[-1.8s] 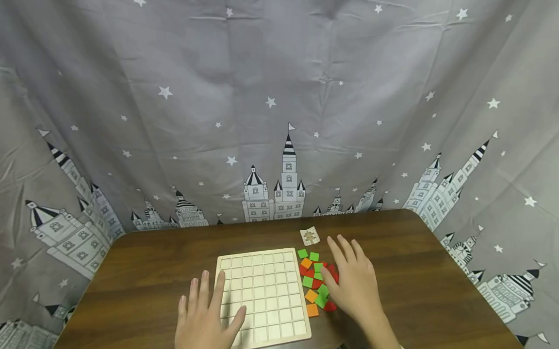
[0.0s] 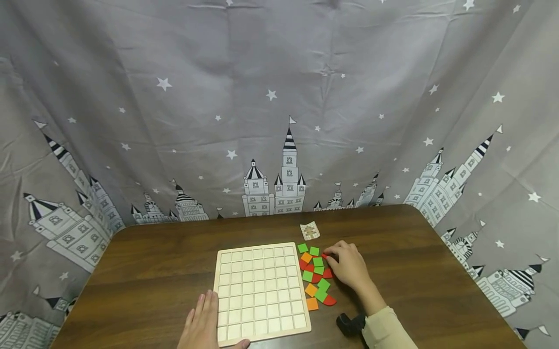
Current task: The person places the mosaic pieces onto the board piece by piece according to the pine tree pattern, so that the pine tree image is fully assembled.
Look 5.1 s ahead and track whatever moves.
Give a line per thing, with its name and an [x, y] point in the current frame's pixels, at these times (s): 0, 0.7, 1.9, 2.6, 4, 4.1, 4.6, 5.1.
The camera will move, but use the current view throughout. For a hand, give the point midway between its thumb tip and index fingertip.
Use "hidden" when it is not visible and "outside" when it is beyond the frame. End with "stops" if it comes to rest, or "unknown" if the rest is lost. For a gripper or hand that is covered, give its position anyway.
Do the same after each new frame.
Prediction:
red triangle mosaic piece: [325, 256] [326, 255] [300, 238] [258, 247] [258, 253] stops
right hand: [314, 254] [314, 255] [287, 241] [248, 248] [246, 254] stops

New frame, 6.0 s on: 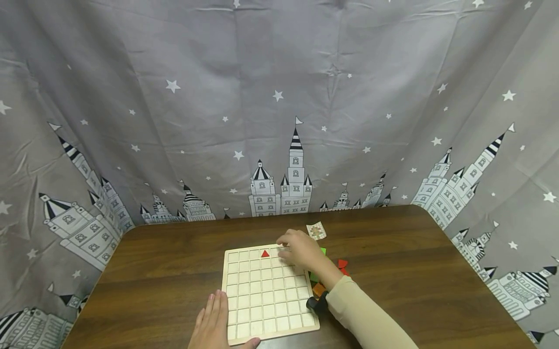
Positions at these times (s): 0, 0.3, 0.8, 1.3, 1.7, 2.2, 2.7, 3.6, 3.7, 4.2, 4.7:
right hand: [267, 248] [293, 245] [332, 252] [332, 261] stops

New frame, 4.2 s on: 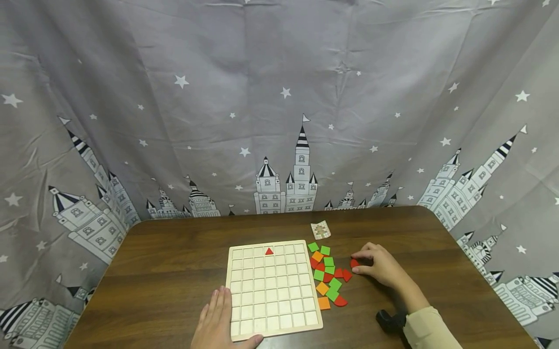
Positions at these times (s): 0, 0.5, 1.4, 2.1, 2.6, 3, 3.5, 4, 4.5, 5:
red quarter-circle mosaic piece: [355, 263] [352, 261] [282, 245] [261, 257] [260, 259] stops
right hand: [340, 263] [339, 261] [271, 246] [249, 260] [249, 261] [248, 262] [247, 263] [250, 267] [248, 264] [252, 260]

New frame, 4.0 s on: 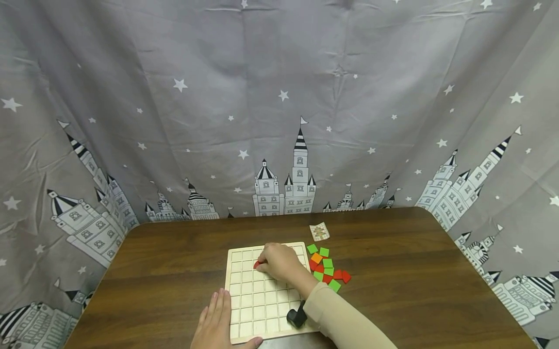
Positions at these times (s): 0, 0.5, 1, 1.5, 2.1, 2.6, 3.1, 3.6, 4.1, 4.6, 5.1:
right hand: [249, 269] [247, 266] [251, 262] [283, 252] [312, 248] [315, 247] [317, 248] [316, 250] [317, 253] stops

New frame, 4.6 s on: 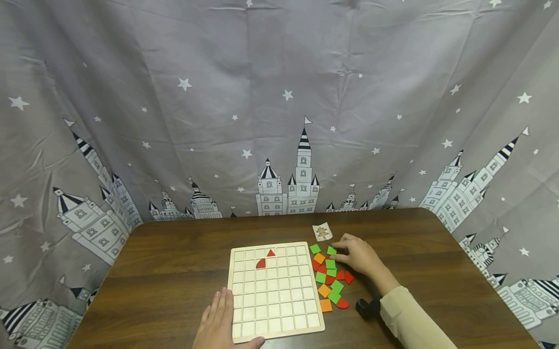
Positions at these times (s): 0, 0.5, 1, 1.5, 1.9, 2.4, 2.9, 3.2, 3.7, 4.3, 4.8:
green square mosaic piece: [332, 250] [333, 251] [321, 244] [283, 252] [274, 261] stops
right hand: [319, 251] [322, 254] [310, 248] [272, 253] [265, 263] [261, 261] [259, 262] [260, 265] [262, 267] [261, 264] [279, 259]

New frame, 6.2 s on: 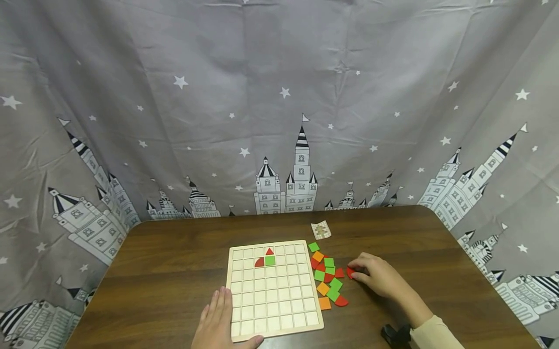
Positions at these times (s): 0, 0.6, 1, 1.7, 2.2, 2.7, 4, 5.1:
red quarter-circle mosaic piece: [350, 273] [352, 272] [352, 274] [355, 272] [355, 270] [335, 256] [280, 255] [280, 258]
right hand: [337, 269] [336, 270] [340, 273] [342, 272] [340, 271] [322, 257] [268, 256] [267, 260]

